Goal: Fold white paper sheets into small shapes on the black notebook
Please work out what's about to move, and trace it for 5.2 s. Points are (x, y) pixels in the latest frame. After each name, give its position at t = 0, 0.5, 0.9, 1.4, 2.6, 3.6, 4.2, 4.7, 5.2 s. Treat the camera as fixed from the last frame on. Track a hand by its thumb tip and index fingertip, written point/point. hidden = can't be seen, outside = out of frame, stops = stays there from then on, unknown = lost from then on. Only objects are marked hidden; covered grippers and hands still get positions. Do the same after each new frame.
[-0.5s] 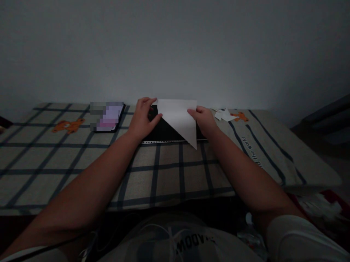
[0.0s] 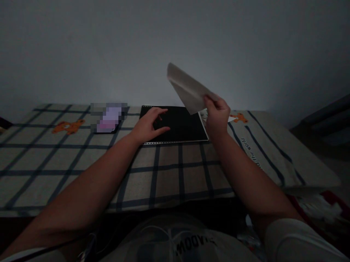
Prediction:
white paper sheet: (190, 91) (175, 123) (174, 123) (174, 124) (177, 122) (174, 130) (172, 133) (177, 142) (177, 143)
left hand: (169, 128)/(167, 110) (165, 132)/(167, 126) (167, 131)/(167, 132) (163, 123)/(164, 123) (177, 134)/(174, 122) (171, 131)/(170, 121) (168, 133)/(170, 122) (170, 138)/(178, 127) (169, 139)/(175, 131)
right hand: (200, 99)/(195, 93) (185, 127)/(178, 127) (179, 130)/(177, 132) (180, 124)/(179, 126) (182, 123)/(182, 125) (179, 127)/(177, 127) (176, 133)/(171, 129) (178, 128)/(172, 126) (179, 129)/(173, 122)

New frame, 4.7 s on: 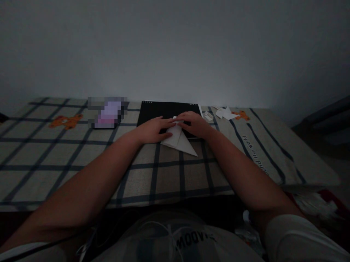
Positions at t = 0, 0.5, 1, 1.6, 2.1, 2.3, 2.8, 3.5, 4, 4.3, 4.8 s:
white paper sheet: (177, 138) (177, 140) (175, 142) (169, 126) (168, 127) (170, 123) stops
left hand: (170, 135)/(178, 124) (170, 136)/(176, 127) (168, 136)/(174, 126) (167, 119)/(164, 117) (164, 119)/(163, 113) (164, 117)/(164, 112) (172, 127)/(169, 122) (172, 129)/(172, 122) (171, 129)/(173, 121) (175, 134)/(174, 121) (175, 134)/(172, 122)
right hand: (179, 125)/(173, 122) (180, 125)/(173, 118) (181, 127)/(175, 122) (183, 123)/(183, 121) (185, 126)/(182, 127) (186, 124)/(184, 126) (180, 126)/(179, 124) (176, 125)/(168, 117) (176, 127)/(169, 121) (177, 128)/(169, 121) (177, 130)/(171, 120)

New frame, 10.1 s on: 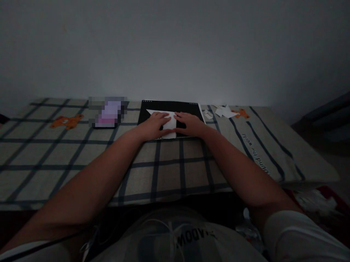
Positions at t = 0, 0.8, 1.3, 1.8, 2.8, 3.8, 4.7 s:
right hand: (173, 131)/(172, 116) (175, 129)/(170, 121) (175, 135)/(170, 123) (176, 127)/(171, 127) (174, 119)/(169, 114) (174, 140)/(169, 121) (175, 126)/(172, 120)

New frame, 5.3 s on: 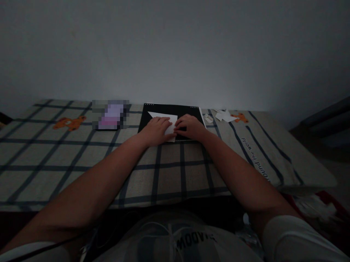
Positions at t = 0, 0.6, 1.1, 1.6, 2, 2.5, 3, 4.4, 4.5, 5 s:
right hand: (174, 132)/(174, 132) (177, 132)/(176, 133) (176, 129)/(177, 131) (177, 124)/(178, 127) (177, 124)/(177, 126) (177, 123)/(177, 124) (178, 120)/(177, 121) (176, 125)/(177, 128) (177, 127)/(177, 130) (177, 134)/(177, 136)

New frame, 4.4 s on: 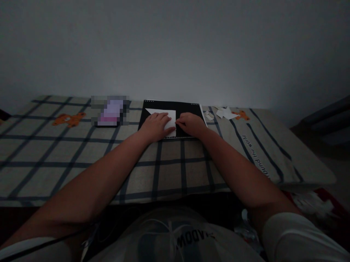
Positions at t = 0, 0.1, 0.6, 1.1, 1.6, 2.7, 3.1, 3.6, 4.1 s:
white paper sheet: (170, 122) (169, 122) (170, 121) (170, 121) (171, 121) (172, 118) (174, 119) (181, 128) (177, 131)
left hand: (174, 128)/(170, 119) (173, 127)/(170, 119) (172, 127)/(170, 119) (172, 128)/(169, 119) (170, 124)/(170, 119) (165, 122)/(165, 115) (170, 124)/(170, 122) (173, 131)/(174, 131) (173, 131)/(177, 127)
right hand: (177, 122)/(177, 126) (177, 124)/(177, 127) (178, 131)/(177, 134) (177, 135)/(179, 139) (175, 129)/(173, 129) (182, 126)/(173, 109) (182, 118)/(180, 120) (183, 119)/(180, 111) (183, 119)/(174, 114)

